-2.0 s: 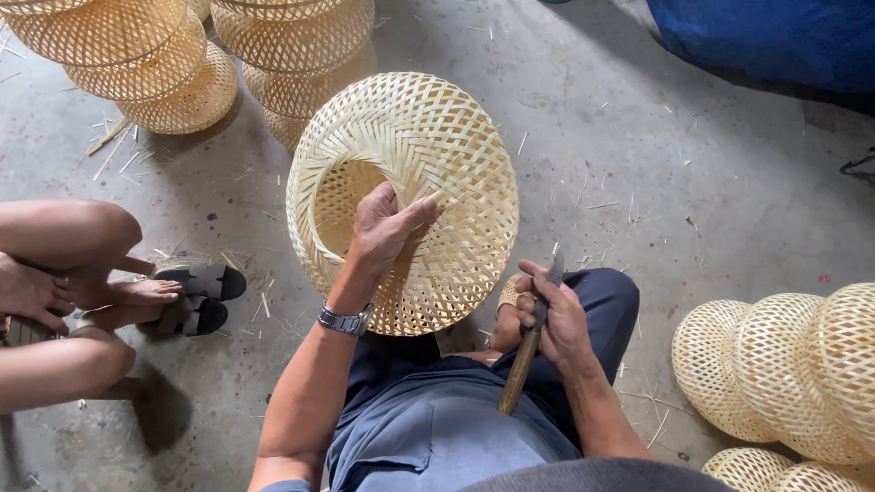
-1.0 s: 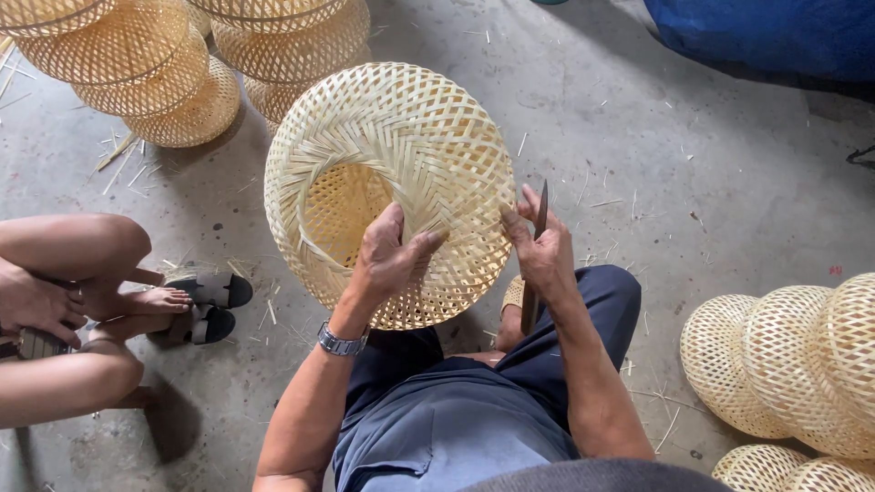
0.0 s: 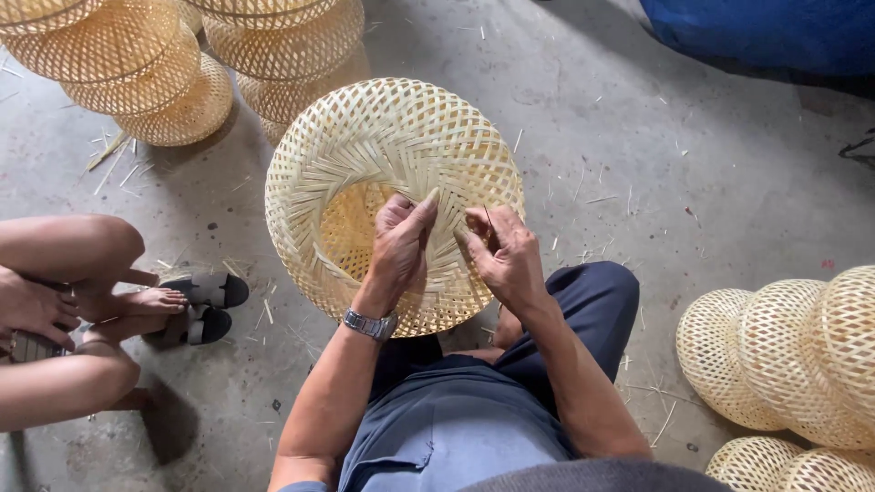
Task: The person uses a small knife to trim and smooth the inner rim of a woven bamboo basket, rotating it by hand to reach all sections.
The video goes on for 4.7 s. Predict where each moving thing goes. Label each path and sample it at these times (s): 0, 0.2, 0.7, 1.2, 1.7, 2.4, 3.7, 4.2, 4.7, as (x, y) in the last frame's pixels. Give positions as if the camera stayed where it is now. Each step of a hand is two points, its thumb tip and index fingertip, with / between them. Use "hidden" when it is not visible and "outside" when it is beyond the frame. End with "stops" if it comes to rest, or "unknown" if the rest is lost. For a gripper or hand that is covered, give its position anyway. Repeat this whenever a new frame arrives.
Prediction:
round woven bamboo basket: (394, 206) (389, 208) (384, 210) (381, 203) (388, 205) (416, 221) (389, 213) stops
small knife with wooden handle: (499, 253) (495, 250) (494, 251) (488, 250) (533, 309) (572, 236) (515, 260) (511, 259) (516, 238)
left hand: (427, 202)/(428, 200) (424, 199)/(430, 194) (429, 208)/(427, 186) (430, 215)/(429, 196) (420, 230)/(413, 195) (445, 247)/(437, 216) (439, 251)/(429, 214) (436, 252)/(429, 215) (435, 253)/(414, 205)
right hand: (462, 236)/(467, 212) (453, 235)/(462, 214) (453, 242)/(463, 216) (448, 239)/(456, 211) (535, 253)/(524, 241) (536, 229)/(539, 222) (497, 255)/(498, 258) (493, 255)/(493, 266) (497, 232)/(502, 245)

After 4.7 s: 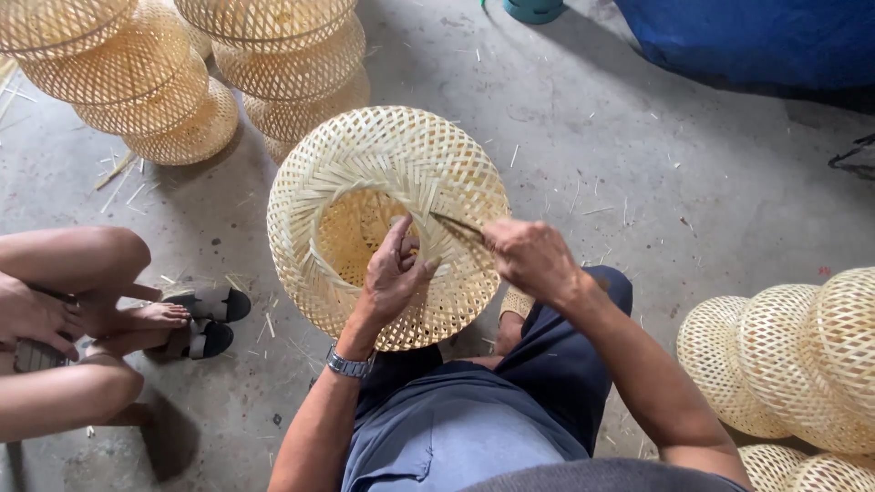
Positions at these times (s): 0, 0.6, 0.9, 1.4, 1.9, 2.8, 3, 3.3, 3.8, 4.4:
small knife with wooden handle: (513, 247) (509, 231) (510, 225) (511, 241) (513, 253) (500, 281) (497, 273) (526, 231) (508, 277) (534, 220)
left hand: (434, 263)/(414, 217) (432, 263)/(399, 215) (434, 264)/(396, 216) (427, 259)/(393, 211) (408, 250)/(411, 217) (415, 251)/(418, 209) (418, 257)/(421, 211) (421, 256)/(424, 213) (418, 262)/(426, 217) (421, 262)/(426, 220)
right hand: (494, 242)/(500, 255) (493, 227)/(497, 242) (487, 213)/(495, 226) (490, 234)/(493, 239) (489, 239)/(483, 218) (463, 275)/(462, 221) (459, 267)/(449, 219) (486, 211)/(477, 176) (460, 271)/(450, 214) (504, 189)/(495, 194)

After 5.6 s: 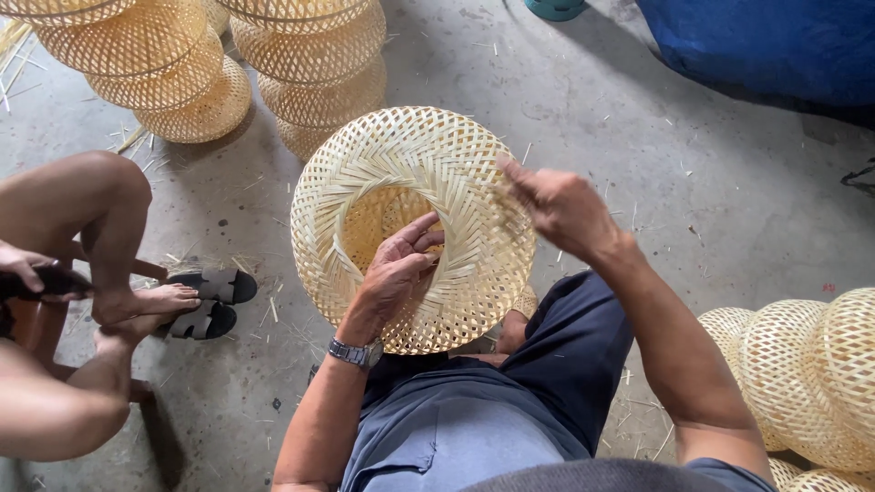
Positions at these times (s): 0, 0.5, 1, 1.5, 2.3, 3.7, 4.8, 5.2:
round woven bamboo basket: (413, 230) (415, 228) (414, 230) (446, 248) (449, 255) (398, 219) (404, 208) (412, 206)
small knife with wooden handle: (558, 216) (556, 256) (542, 250) (621, 200) (603, 279) (564, 252) (584, 257) (590, 226)
left hand: (431, 259)/(440, 216) (433, 264)/(444, 216) (436, 260)/(443, 216) (443, 256)/(447, 224) (467, 234)/(460, 198) (438, 248)/(428, 201) (431, 251)/(424, 203) (430, 256)/(428, 206)
right hand: (507, 191)/(496, 155) (478, 256)/(458, 206) (479, 235)/(457, 206) (596, 128)/(598, 104) (565, 218)/(550, 205) (496, 232)/(498, 171) (539, 234)/(548, 176) (515, 228)/(497, 179)

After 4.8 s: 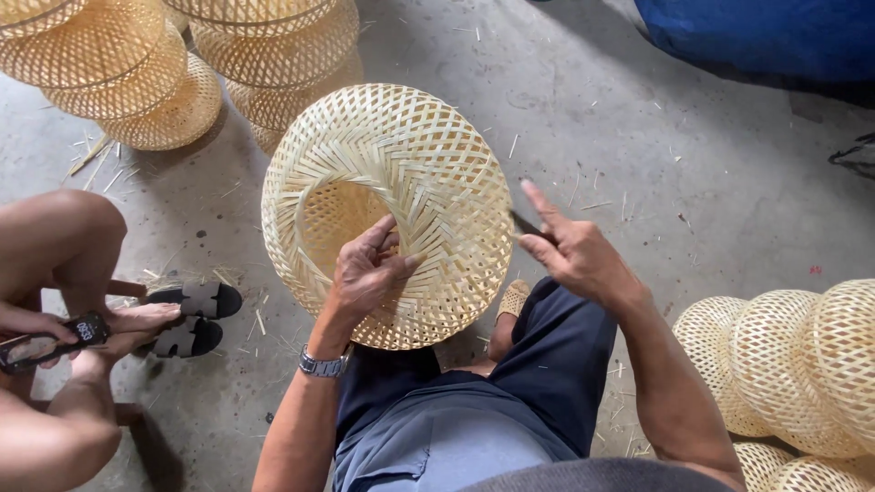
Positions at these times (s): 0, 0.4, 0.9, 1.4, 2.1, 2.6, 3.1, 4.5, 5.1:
round woven bamboo basket: (387, 216) (395, 213) (390, 225) (374, 223) (381, 224) (376, 222) (380, 227) (405, 240) (411, 243)
small knife with wooden handle: (571, 260) (576, 230) (587, 248) (522, 259) (541, 259) (553, 245) (521, 258) (583, 199) (552, 219)
left hand: (416, 259)/(407, 209) (415, 264)/(412, 212) (410, 245)/(403, 201) (415, 244)/(401, 208) (415, 244)/(405, 206) (412, 253)/(400, 216) (424, 261)/(410, 220) (440, 274)/(427, 230) (451, 284)/(446, 237)
right hand: (526, 238)/(533, 178) (501, 233)/(480, 184) (551, 216)/(552, 177) (487, 239)/(500, 186) (467, 257)/(446, 225) (512, 217)/(519, 180) (454, 254)/(450, 193) (511, 181)/(503, 131) (473, 235)/(450, 182)

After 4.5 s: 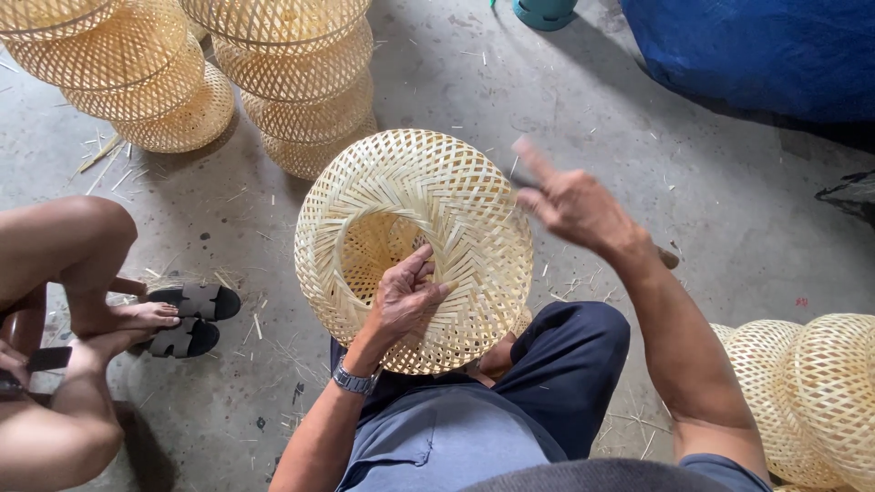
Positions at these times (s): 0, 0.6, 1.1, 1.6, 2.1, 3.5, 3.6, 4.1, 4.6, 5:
round woven bamboo basket: (413, 251) (420, 255) (419, 254) (418, 255) (389, 232) (377, 231) (377, 231) (384, 230) (379, 225) (404, 222)
small knife with wooden handle: (591, 219) (560, 237) (556, 241) (561, 233) (543, 273) (489, 284) (490, 285) (505, 286) (533, 280) (552, 283)
left hand: (447, 286)/(435, 243) (458, 297)/(453, 250) (456, 299)/(452, 251) (454, 297)/(448, 252) (425, 261)/(410, 221) (400, 236)/(403, 234) (399, 238)/(403, 237) (408, 230)/(412, 219) (403, 228)/(406, 219) (411, 224)/(407, 219)
right hand: (520, 198)/(514, 150) (482, 250)/(461, 197) (479, 249)/(454, 204) (482, 218)/(465, 180) (497, 257)/(496, 210) (448, 285)/(444, 247) (449, 286)/(444, 245) (474, 268)/(481, 223) (509, 250)/(508, 216) (520, 254)/(526, 218)

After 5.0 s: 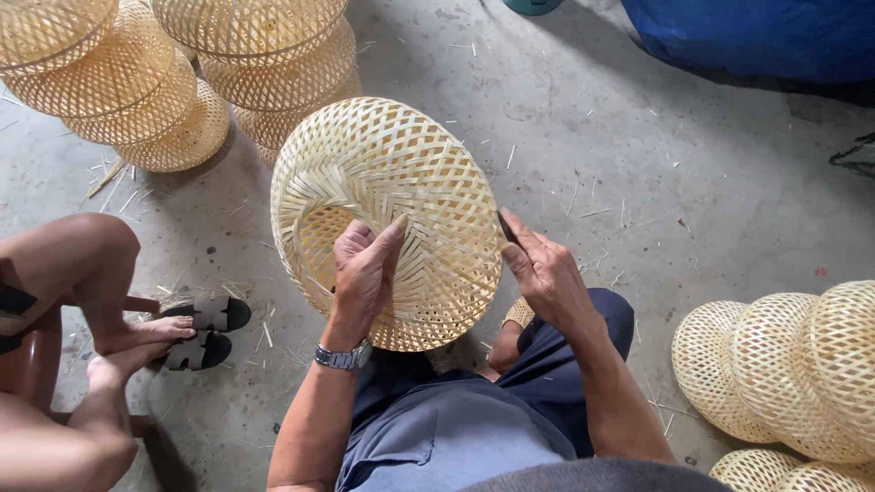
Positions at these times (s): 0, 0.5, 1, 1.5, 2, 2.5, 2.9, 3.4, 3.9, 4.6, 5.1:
round woven bamboo basket: (387, 224) (374, 226) (372, 225) (343, 210) (345, 215) (368, 227) (367, 229) (361, 236) stops
small knife with wooden handle: (537, 273) (495, 258) (498, 260) (521, 273) (519, 276) (540, 252) (474, 261) (466, 265) (498, 279) (475, 261) (474, 262)
left hand: (394, 226)/(389, 220) (407, 237)/(405, 226) (408, 235)/(401, 240) (408, 232)/(408, 223) (407, 234)/(408, 225) (403, 235)/(399, 223) (412, 242)/(408, 227) (405, 245)/(402, 225) (401, 217)/(403, 215) (400, 224)/(403, 220) (409, 222)/(407, 207)
right hand: (503, 247)/(508, 211) (447, 242)/(455, 219) (459, 239)/(461, 210) (451, 256)/(446, 204) (447, 259)/(431, 219) (518, 207)/(523, 177) (430, 252)/(436, 212) (430, 256)/(432, 223) (454, 247)/(459, 216) (434, 248)/(446, 217) (432, 250)/(447, 218)

